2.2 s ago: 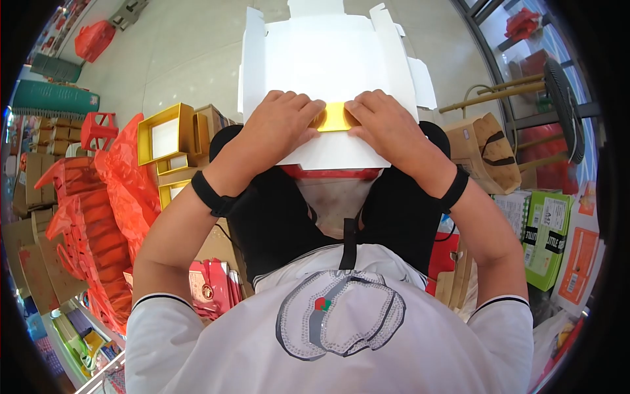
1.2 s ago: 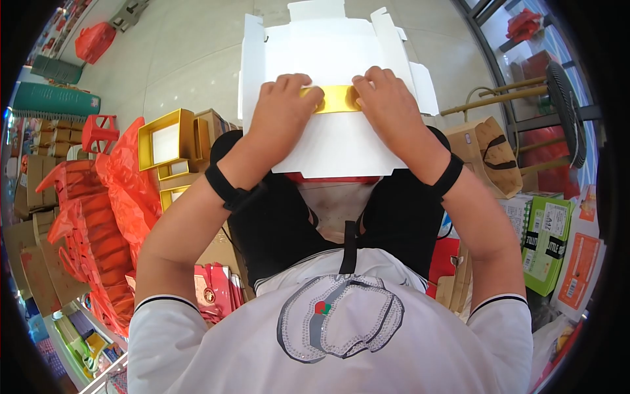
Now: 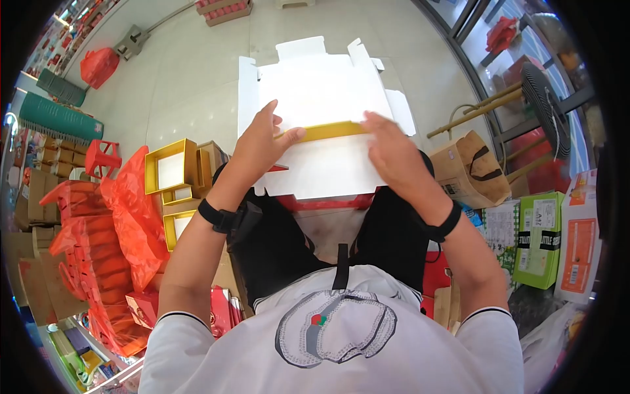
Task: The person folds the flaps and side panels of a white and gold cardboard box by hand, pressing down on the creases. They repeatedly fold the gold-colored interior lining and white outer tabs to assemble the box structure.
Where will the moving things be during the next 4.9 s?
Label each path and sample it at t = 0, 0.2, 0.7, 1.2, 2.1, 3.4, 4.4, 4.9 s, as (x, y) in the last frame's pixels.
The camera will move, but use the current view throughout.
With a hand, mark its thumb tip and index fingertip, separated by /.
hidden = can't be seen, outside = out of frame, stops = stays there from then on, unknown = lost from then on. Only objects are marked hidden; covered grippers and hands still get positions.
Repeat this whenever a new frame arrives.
narrow white and gold cardboard box: (313, 94) (314, 97) (316, 116) (312, 113) (324, 154) (316, 115) (319, 122) (320, 121)
left hand: (301, 129)/(273, 105) (302, 134)/(279, 114) (293, 172)/(305, 164) (247, 127)/(242, 109) (286, 173)/(288, 155) (297, 155)/(284, 157) (302, 157)/(296, 151) (295, 148)/(297, 145)
right hand: (374, 143)/(367, 123) (405, 122)/(402, 108) (379, 109)/(376, 105) (369, 113)/(368, 104) (377, 159)/(363, 147) (348, 136)/(353, 144) (343, 144)/(356, 147) (341, 141)/(355, 148)

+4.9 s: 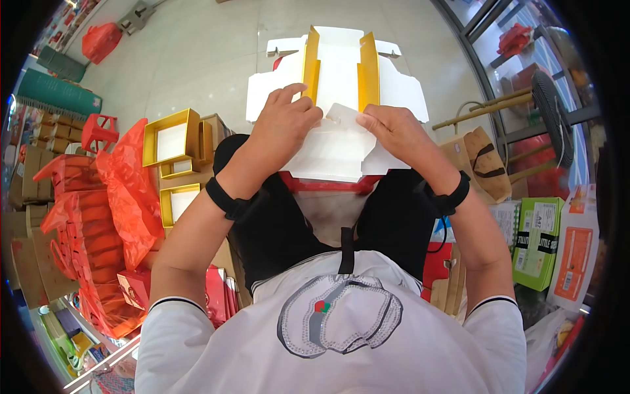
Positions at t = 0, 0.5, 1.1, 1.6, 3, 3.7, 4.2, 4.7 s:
narrow white and gold cardboard box: (338, 97) (340, 97) (342, 100) (342, 99) (342, 91) (342, 78) (342, 86) (340, 86)
left hand: (309, 122)/(311, 119) (328, 130)/(334, 115) (333, 132)/(331, 128) (334, 133)/(333, 125) (308, 140)/(336, 124) (321, 121)/(317, 92) (322, 137)/(328, 124) (324, 139)/(328, 118)
right hand: (358, 118)/(371, 128) (355, 130)/(366, 132) (379, 142)/(374, 131) (369, 136)/(373, 133) (379, 161)/(370, 135) (371, 120)/(375, 122) (368, 141)/(373, 128) (366, 139)/(372, 130)

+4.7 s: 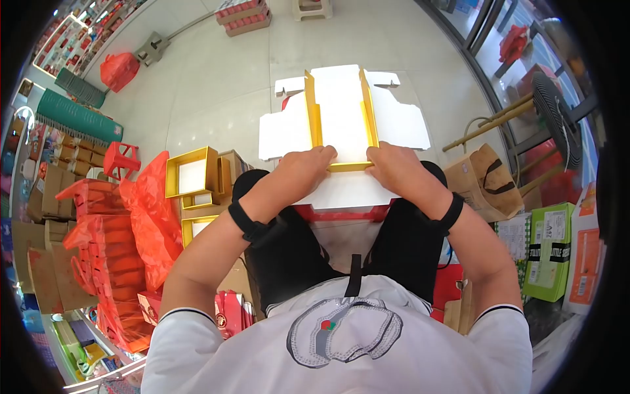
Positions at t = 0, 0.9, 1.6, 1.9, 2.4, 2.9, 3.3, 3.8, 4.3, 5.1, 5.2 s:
narrow white and gold cardboard box: (342, 123) (335, 158) (335, 138) (334, 136) (333, 137) (334, 135) (333, 136) (326, 139) (330, 136) (335, 132) (336, 132)
left hand: (329, 174)/(332, 155) (291, 178)/(305, 157) (318, 155)/(314, 154) (325, 157)/(319, 156) (321, 169)/(317, 162) (322, 173)/(326, 168) (329, 174)/(330, 165) (308, 209)/(309, 190) (302, 195)/(315, 180) (311, 176)/(327, 163) (312, 172)/(325, 161)
right hand: (369, 172)/(374, 163) (383, 173)/(365, 155) (366, 156)/(371, 159) (364, 160)/(368, 160) (361, 163)/(366, 162) (366, 165)/(364, 160) (363, 167)/(368, 163) (363, 164)/(370, 164) (363, 162)/(369, 163) (368, 179)/(369, 171) (366, 173)/(367, 164)

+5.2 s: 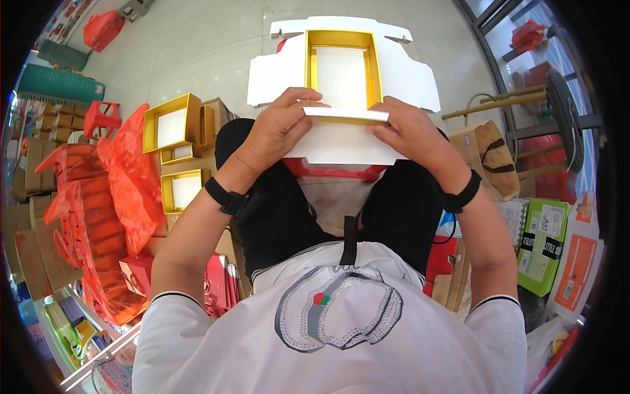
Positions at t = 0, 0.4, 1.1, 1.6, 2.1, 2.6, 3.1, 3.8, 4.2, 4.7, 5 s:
narrow white and gold cardboard box: (343, 77) (343, 73) (339, 76) (308, 79) (175, 160) (171, 199) (175, 183) stops
wide white and gold cardboard box blank: (406, 81) (406, 81) (406, 81) (406, 81) (406, 81) (406, 81) (339, 91) (349, 91) (350, 87) (350, 78) (348, 75)
left hand: (310, 122)/(326, 110) (320, 104)/(313, 74) (321, 120)/(322, 111) (320, 142)/(307, 120) (210, 163)/(202, 167) (192, 205)/(187, 206) (204, 175)/(195, 169) (327, 164)/(333, 127) (327, 145)/(328, 131) (321, 117)/(316, 110) (321, 105)/(313, 102)
right hand: (372, 128)/(373, 118) (364, 110)/(370, 105) (367, 124)/(374, 114) (356, 130)/(357, 120) (249, 214)/(209, 203) (290, 178)/(267, 156) (375, 139)/(379, 121) (393, 167)/(398, 134) (394, 159)/(394, 137) (390, 122)/(394, 117) (386, 112)/(393, 109)

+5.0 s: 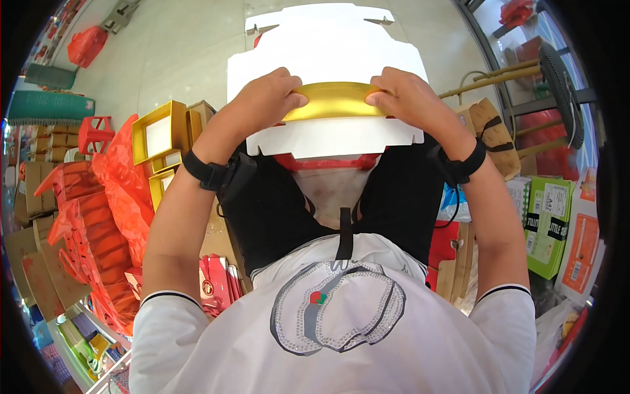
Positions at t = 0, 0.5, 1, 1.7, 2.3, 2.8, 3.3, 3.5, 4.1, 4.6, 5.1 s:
wide white and gold cardboard box blank: (328, 64) (325, 62) (328, 64) (328, 62) (323, 60) (327, 58) (328, 57) (327, 55) (324, 47) (330, 47) (333, 44)
left hand: (301, 98)/(293, 96) (303, 100)/(292, 99) (305, 99)/(292, 95) (311, 105)/(311, 90) (308, 121)/(311, 95) (313, 121)/(315, 95) (307, 119)/(318, 98) (303, 114)/(313, 94) (295, 81)/(302, 65) (320, 105)/(328, 82) (287, 113)/(283, 86)
right hand: (370, 98)/(378, 95) (368, 97)/(374, 94) (368, 97)/(374, 94) (367, 97)/(372, 93) (368, 96)/(375, 93) (368, 98)/(374, 94) (365, 118)/(361, 96) (370, 104)/(358, 90) (365, 75)/(359, 63) (345, 111)/(341, 86) (389, 108)/(386, 84)

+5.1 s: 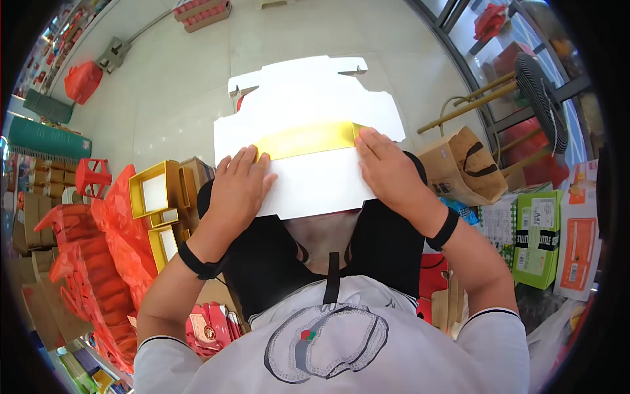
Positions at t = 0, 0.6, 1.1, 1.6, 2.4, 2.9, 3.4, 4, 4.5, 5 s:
wide white and gold cardboard box blank: (307, 110) (312, 108) (318, 119) (305, 132) (298, 124) (298, 121) (299, 120) (297, 116) (300, 117) (301, 128)
left hand: (270, 178)/(265, 152) (314, 143)/(311, 134) (249, 146)/(252, 144) (283, 179)/(282, 174) (289, 167)/(275, 165) (290, 171)/(276, 160) (293, 181)/(290, 157) (283, 177)/(290, 159) (280, 157)/(280, 142) (303, 193)/(298, 164)
right hand: (365, 164)/(361, 141) (382, 149)/(378, 117) (390, 156)/(384, 146) (342, 192)/(331, 181) (333, 154)/(338, 151) (330, 154)/(343, 150) (331, 158)/(331, 140) (332, 162)/(325, 156) (333, 149)/(327, 140) (317, 194)/(312, 166)

